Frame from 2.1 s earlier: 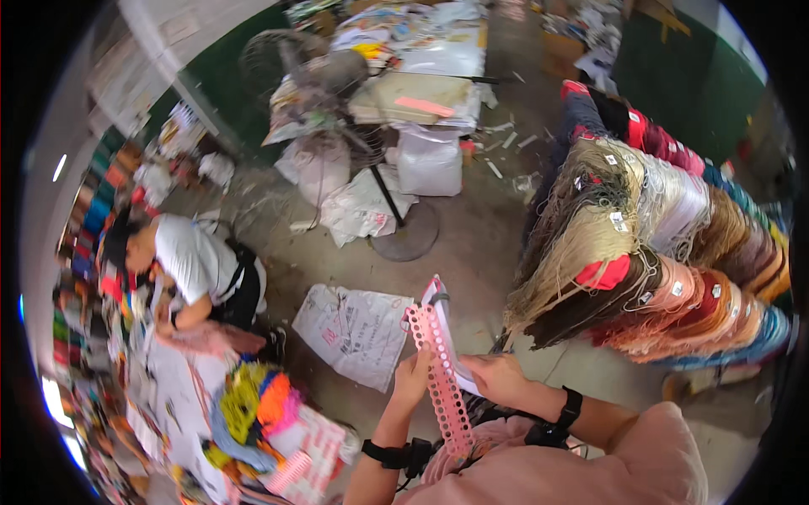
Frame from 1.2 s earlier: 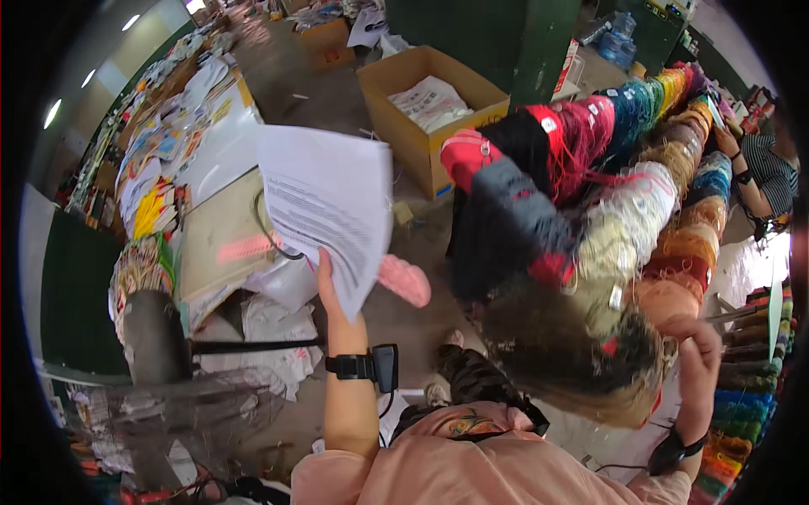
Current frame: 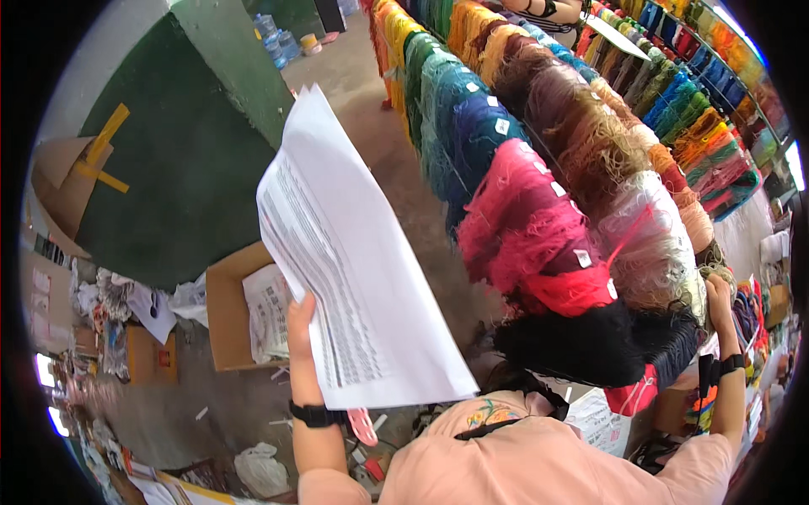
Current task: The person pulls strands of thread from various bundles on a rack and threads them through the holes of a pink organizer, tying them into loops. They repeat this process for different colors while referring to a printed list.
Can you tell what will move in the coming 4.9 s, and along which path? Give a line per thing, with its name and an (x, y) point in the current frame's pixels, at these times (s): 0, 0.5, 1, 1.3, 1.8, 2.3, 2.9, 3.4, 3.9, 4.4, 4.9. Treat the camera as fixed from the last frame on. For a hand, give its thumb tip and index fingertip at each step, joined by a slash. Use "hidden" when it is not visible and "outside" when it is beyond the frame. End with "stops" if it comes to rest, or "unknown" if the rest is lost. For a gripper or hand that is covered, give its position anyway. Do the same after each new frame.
printed paper list: (354, 265) (427, 137) (489, 47) (454, 12) outside outside (421, 4) stops
pink perforated thread organizer: (362, 423) (382, 276) (417, 115) (390, 74) (370, 6) outside (399, 4) stops
left hand: (311, 293)/(325, 276) (362, 156)/(375, 152) (450, 48)/(463, 52) (439, 27)/(450, 32) outside outside outside (367, 7)/(370, 5) (365, 10)/(367, 10) (374, 6)/(376, 9) (381, 8)/(381, 10)
right hand: (710, 285)/(712, 287) (715, 263)/(718, 262) (602, 127)/(598, 131) (495, 33)/(514, 53) (445, 13)/(455, 16) (445, 24)/(451, 27) (432, 14)/(441, 8) (382, 15)/(384, 16) (383, 18)/(381, 19) (374, 10)/(375, 10) (376, 11)/(374, 12)

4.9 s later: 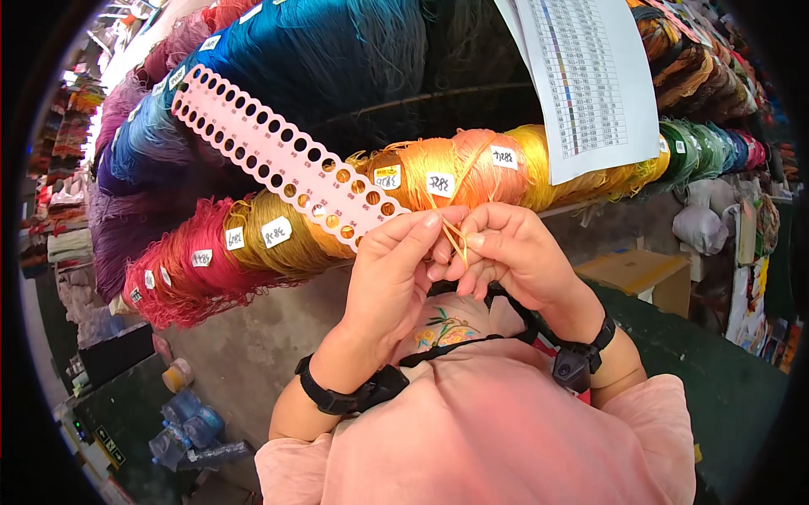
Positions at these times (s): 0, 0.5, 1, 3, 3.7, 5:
pink perforated thread organizer: (288, 159) (288, 159) (288, 159) (309, 142) (292, 148) (278, 143)
orange thread strands: (455, 237) (262, 318) (192, 426) (287, 11) (271, 29) (157, 228)
left hand: (433, 218)/(457, 215) (160, 438)/(160, 438) (165, 406)/(173, 404) (204, 116)/(218, 107) (154, 147)/(167, 125) (204, 336)/(214, 314)
right hand: (475, 237)/(467, 249) (504, 236)/(484, 220) (174, 424)/(152, 401) (213, 88)/(206, 78) (224, 96)/(218, 85) (666, 99)/(678, 90)

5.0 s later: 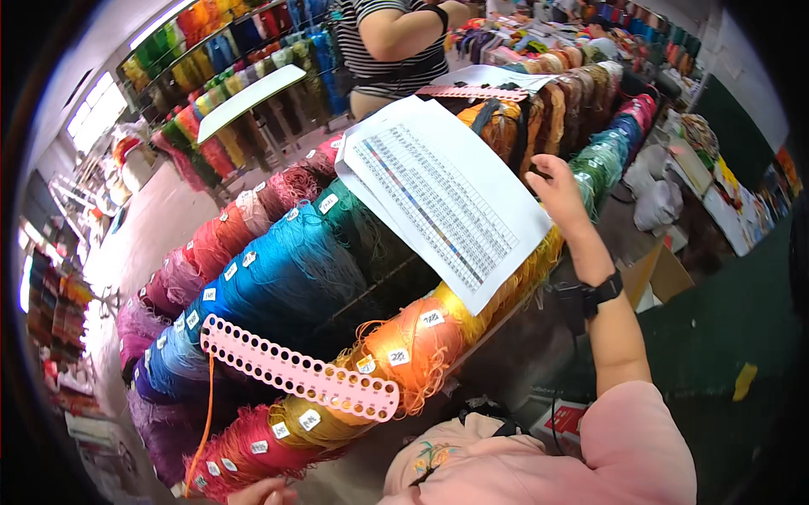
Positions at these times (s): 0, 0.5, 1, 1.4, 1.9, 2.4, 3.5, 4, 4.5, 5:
printed paper list: (442, 202) (436, 199) (425, 202) (426, 205) (358, 247) stops
purple thread strands: hidden hidden hidden hidden hidden hidden hidden hidden (179, 428) (163, 451)
left hand: (277, 494)/(279, 480) (262, 403)/(233, 383) (267, 391)/(235, 371) (272, 400)/(241, 378) (230, 486)/(217, 474) outside/(191, 500) outside (155, 461)/(153, 453) (153, 472)/(151, 463) (163, 465)/(164, 447)
right hand: (523, 178)/(529, 160) (507, 199)/(499, 190) (505, 205)/(498, 197) (507, 203)/(500, 195) (535, 173)/(533, 153) (253, 467)/(236, 455) (185, 432)/(184, 430) (174, 446)/(169, 444) (181, 430)/(180, 427) (164, 448)/(164, 452)

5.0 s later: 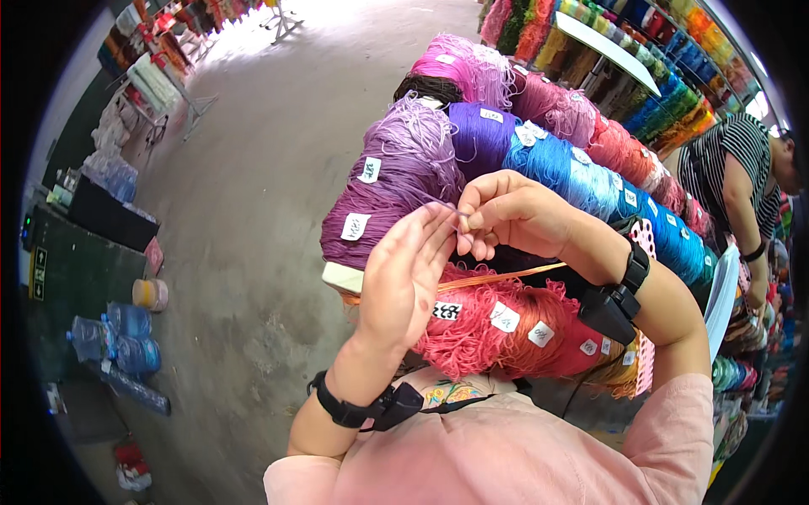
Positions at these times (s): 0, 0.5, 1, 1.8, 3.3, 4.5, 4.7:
purple thread strands: (453, 215) (408, 224) (345, 162) (305, 125) (322, 98) (353, 168) (350, 173)
left hand: (412, 223)/(439, 207) (416, 256)/(435, 266) (121, 353)/(126, 356) (317, 131)/(321, 141) (324, 81)/(325, 85) (356, 172)/(344, 189) (357, 175)/(345, 188)
right hand: (475, 220)/(468, 223) (475, 239)/(460, 237) (455, 217)/(442, 216) (360, 198)/(377, 188) (368, 187)/(374, 192) (322, 192)/(324, 185) (325, 197)/(325, 191)

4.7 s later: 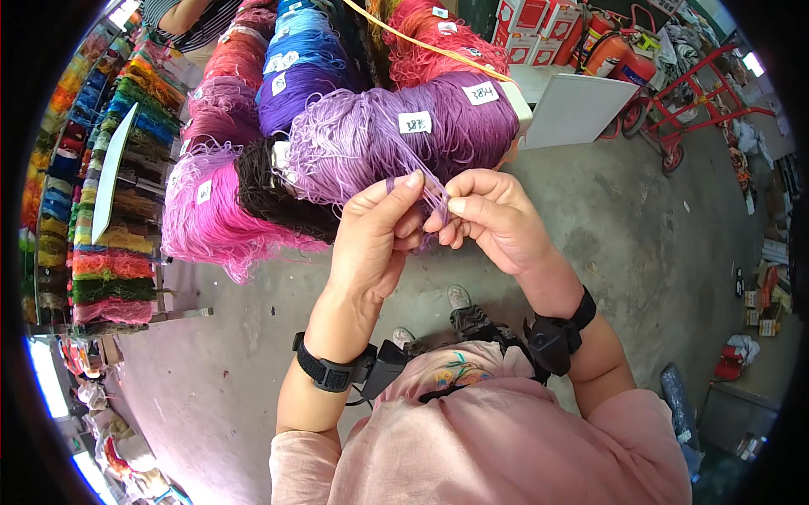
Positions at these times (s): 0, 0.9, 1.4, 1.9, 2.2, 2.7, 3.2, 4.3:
purple thread strands: (411, 192) (324, 258) (282, 437) (407, 206) (407, 197) (383, 210) (405, 233) (340, 293)
left hand: (411, 175)/(431, 186) (292, 261)/(292, 276) (288, 403)/(293, 408) (418, 184)/(428, 194) (414, 184)/(419, 201) (397, 191)/(408, 210) (381, 178)/(407, 180) (303, 303)/(316, 304)
right hand: (456, 198)/(449, 205) (447, 198)/(440, 199) (430, 213)/(421, 219) (449, 208)/(438, 221) (449, 206)/(440, 216) (436, 210)/(428, 214) (432, 217)/(421, 219) (424, 190)/(421, 192)

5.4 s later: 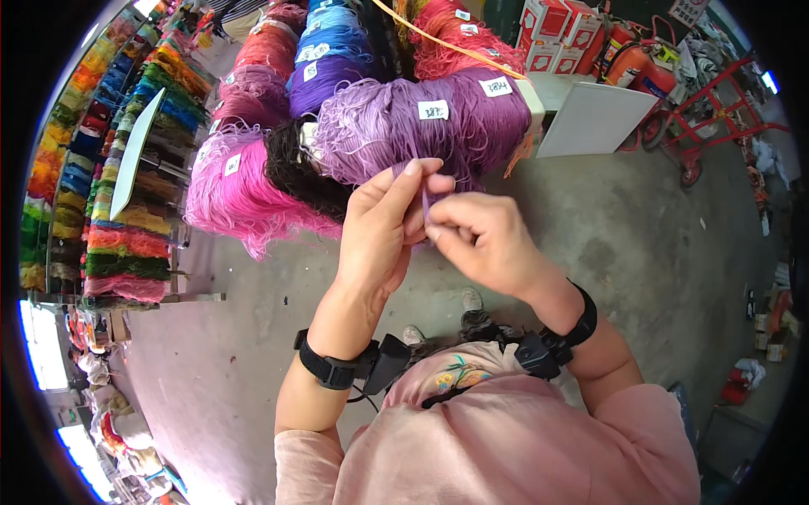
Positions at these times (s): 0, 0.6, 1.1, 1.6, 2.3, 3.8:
purple thread strands: (411, 183) (320, 453) (368, 262) (423, 166) (316, 402) (366, 257)
left hand: (408, 165)/(433, 168) (315, 456)/(319, 454) (331, 267)/(351, 269) (431, 154)/(446, 164) (318, 461)/(317, 461) (335, 245)/(353, 248)
right hand: (443, 224)/(443, 217) (415, 180)/(418, 176) (454, 165)/(441, 167) (463, 176)/(451, 184) (439, 197)/(432, 195) (427, 155)/(426, 159)

